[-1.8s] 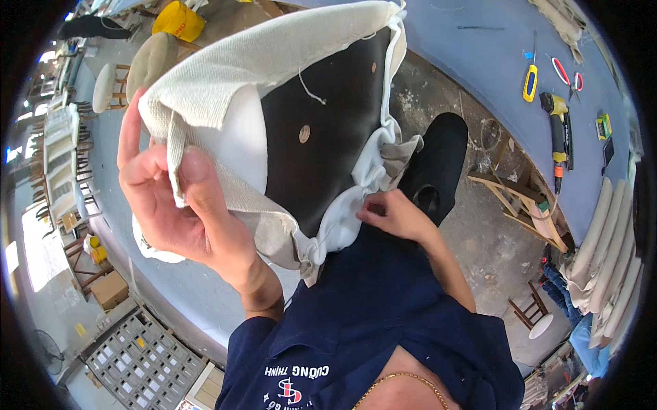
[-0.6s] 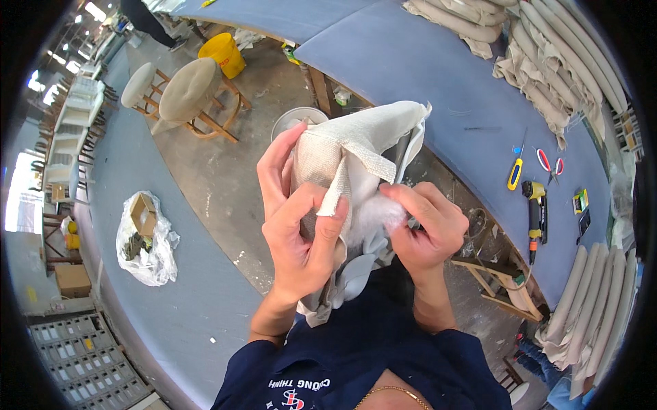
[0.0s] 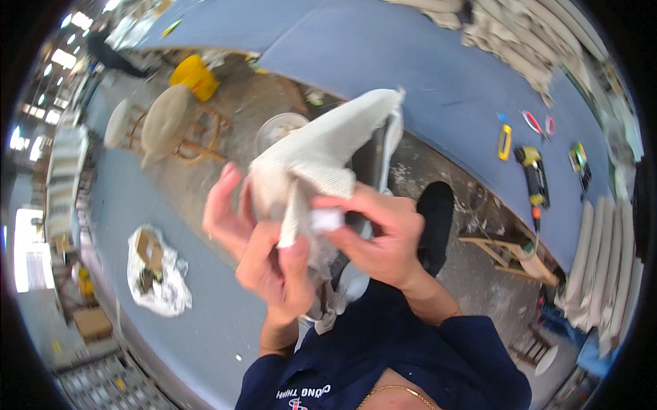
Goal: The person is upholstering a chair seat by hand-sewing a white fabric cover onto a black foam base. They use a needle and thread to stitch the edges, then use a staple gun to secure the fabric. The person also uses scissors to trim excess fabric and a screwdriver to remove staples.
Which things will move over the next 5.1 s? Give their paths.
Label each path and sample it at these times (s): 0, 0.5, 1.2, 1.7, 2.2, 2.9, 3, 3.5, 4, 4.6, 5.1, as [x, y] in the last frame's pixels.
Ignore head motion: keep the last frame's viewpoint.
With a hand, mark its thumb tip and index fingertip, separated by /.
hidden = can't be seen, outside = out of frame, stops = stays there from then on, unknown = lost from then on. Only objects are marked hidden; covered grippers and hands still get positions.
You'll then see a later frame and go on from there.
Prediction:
chair seat with off-white fabric cover and black base: [326, 190] [357, 177] [317, 195] [310, 208] [326, 202] [323, 223] [326, 220] [328, 219] [326, 225] [337, 225] [327, 217]
thin dark metal upholstery tool: [459, 102] [459, 102] [458, 173] [344, 209] hidden hidden hidden hidden [411, 277] [404, 278] [397, 278]
tuft of white fiber stuffing: [326, 219] [309, 217] [327, 206] [337, 205] hidden hidden hidden hidden hidden hidden hidden
left hand: [299, 231]/[298, 228] [291, 230]/[289, 238] [301, 226]/[297, 232] [311, 225]/[306, 226] [360, 241]/[347, 234] [361, 228]/[360, 143] [359, 223]/[371, 153] [377, 217]/[390, 178] [358, 217]/[383, 181] [380, 216]/[397, 183] [347, 216]/[378, 175]
right hand: [327, 224]/[316, 200] [421, 122]/[421, 110] [430, 165]/[429, 155] [369, 208]/[368, 197] [365, 221]/[355, 205] [397, 245]/[388, 242] [400, 251]/[391, 248] [395, 258]/[411, 285] [418, 282]/[407, 274] [396, 268]/[389, 267] [401, 287]/[397, 277]

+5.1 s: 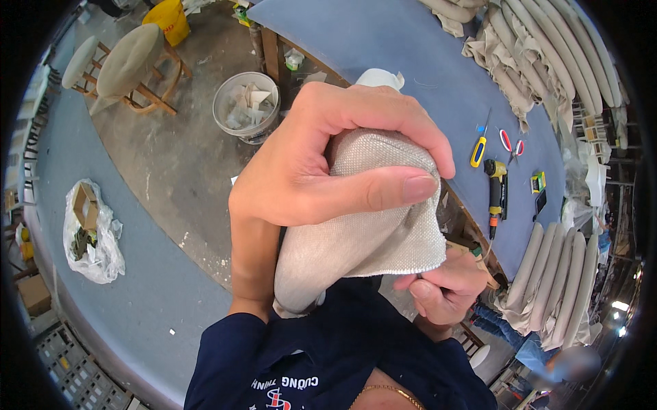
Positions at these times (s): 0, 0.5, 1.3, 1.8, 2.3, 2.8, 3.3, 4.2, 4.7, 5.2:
chair seat with off-white fabric cover and black base: [364, 200] [363, 201] [359, 199] [356, 199] [367, 195] [354, 162] [332, 162] [336, 168] [342, 173] [335, 206]
thin dark metal upholstery tool: [419, 277] hidden hidden hidden hidden [360, 265] [333, 192] [318, 215] [362, 235] hidden
left hand: [404, 205]/[431, 164] [398, 212]/[431, 170] [405, 213]/[436, 171] [411, 207]/[439, 171] [411, 217]/[427, 171] [331, 189]/[294, 92] [245, 179]/[242, 149] [292, 208]/[278, 210] [357, 231]/[331, 224] [386, 210]/[400, 119]
right hand: [404, 284]/[400, 273] [384, 274]/[374, 266] [424, 279]/[412, 268] [417, 265]/[399, 249] [392, 268]/[380, 263] [383, 287]/[366, 290] [356, 220]/[352, 215] [328, 238]/[324, 236] [363, 251]/[355, 246] [385, 246]/[379, 247]

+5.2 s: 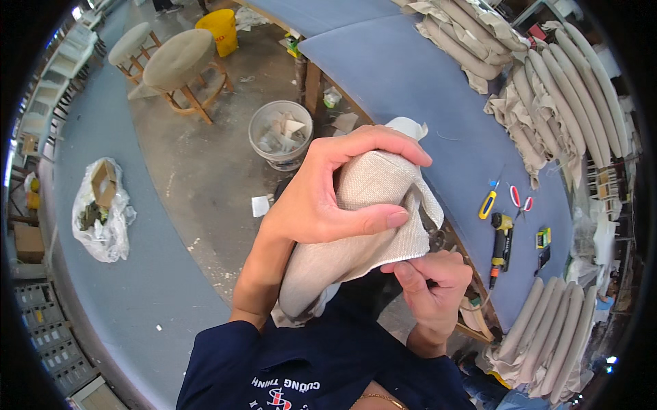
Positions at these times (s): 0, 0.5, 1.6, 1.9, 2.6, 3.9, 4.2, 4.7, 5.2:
chair seat with off-white fabric cover and black base: [359, 220] [373, 222] [439, 222] [437, 254] [423, 225] [348, 226] [352, 228] [348, 225] [349, 222]
left hand: [397, 227]/[416, 162] [416, 241]/[432, 171] [404, 200]/[412, 176] [425, 212]/[427, 189] [363, 182]/[364, 166] [389, 221]/[406, 196] [396, 225]/[411, 203] [394, 223]/[413, 197] [396, 226]/[420, 194]
right hand: [392, 263]/[387, 264] [405, 268]/[402, 268] [349, 271]/[351, 273] [347, 278]/[331, 274] [334, 265]/[319, 282] [367, 269]/[360, 300] [370, 275]/[359, 304] [384, 275]/[386, 305] [396, 276]/[394, 310]

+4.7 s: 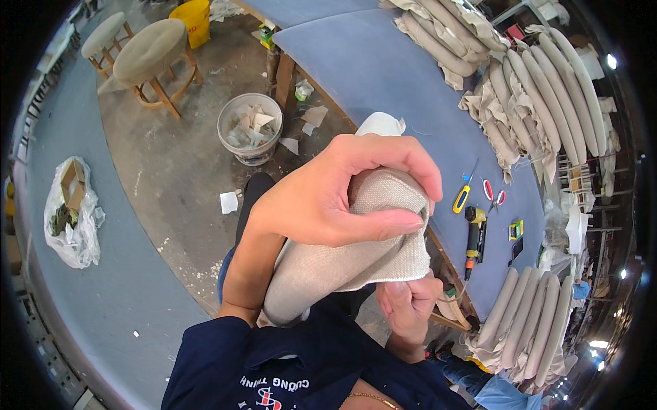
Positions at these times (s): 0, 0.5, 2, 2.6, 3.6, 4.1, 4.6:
chair seat with off-white fabric cover and black base: [357, 228] [358, 224] [398, 205] [357, 202] [358, 197] [363, 194] [381, 197]
left hand: [407, 224]/[428, 197] [409, 227]/[436, 194] [350, 201]/[336, 161] [392, 224]/[412, 175] [411, 251]/[429, 182] stops
right hand: [387, 276]/[386, 305] [406, 278]/[400, 311] [372, 268]/[369, 280] [390, 264]/[395, 289] [435, 277]/[443, 296] [419, 276]/[425, 296] [423, 279]/[434, 298]

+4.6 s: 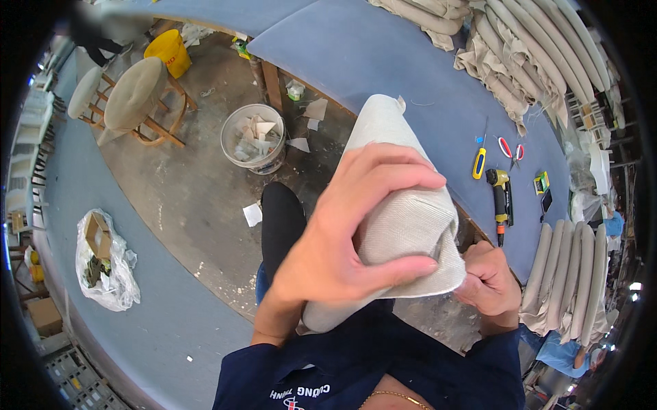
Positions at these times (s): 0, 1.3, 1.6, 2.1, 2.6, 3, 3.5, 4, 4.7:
chair seat with off-white fabric cover and black base: [385, 215] [356, 216] [368, 247] [366, 228] [329, 199] [316, 189] [289, 204] [311, 206] [353, 214]
thin dark metal upholstery tool: hidden hidden [388, 230] [325, 271] [350, 249] [369, 233] hidden hidden [441, 203]
left hand: [428, 264]/[437, 192] [391, 244]/[328, 139] [378, 221]/[336, 135] [343, 260]/[286, 218] [277, 222]/[212, 195] [254, 214]/[190, 191] [267, 213]/[212, 194] [294, 212]/[226, 173] [280, 196]/[281, 166]
right hand: [450, 282]/[466, 294] [457, 204]/[451, 234] [396, 230]/[387, 233] [318, 295]/[324, 280] [357, 250]/[354, 248] [356, 243]/[362, 241] [322, 307]/[322, 295] [316, 310]/[314, 302] [400, 204]/[394, 206]

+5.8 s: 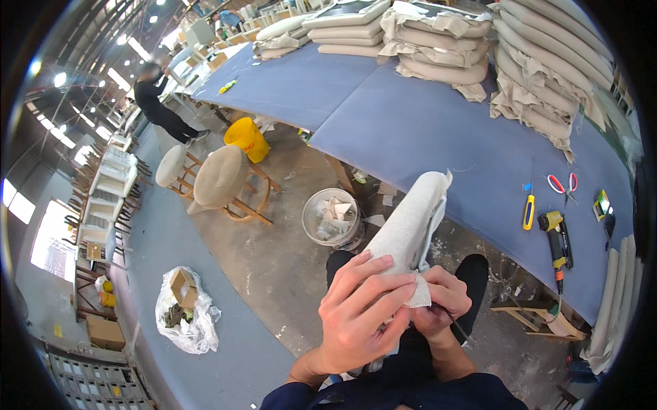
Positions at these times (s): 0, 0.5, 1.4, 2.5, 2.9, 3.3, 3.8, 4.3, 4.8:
chair seat with off-white fabric cover and black base: [395, 261] [406, 257] [400, 260] [394, 266] [394, 263] [400, 265] [393, 270] [369, 287] [391, 282]
thin dark metal upholstery tool: [456, 324] [464, 312] [415, 292] [406, 296] [405, 299] [418, 278] [424, 282] hidden hidden
left hand: [394, 297]/[405, 286] [394, 298]/[404, 283] [383, 296]/[398, 281] [381, 285]/[383, 275] [381, 288]/[385, 277] [395, 296]/[400, 285] [401, 296]/[405, 285] [413, 295]/[414, 277] [436, 310]/[442, 284]
right hand: [396, 298]/[403, 285] [401, 298]/[408, 278] [411, 297]/[416, 288] [411, 300]/[418, 299] [411, 296]/[413, 296] [413, 289]/[416, 288] [422, 288]/[422, 289] [447, 274]/[458, 277] [467, 293]/[475, 292]

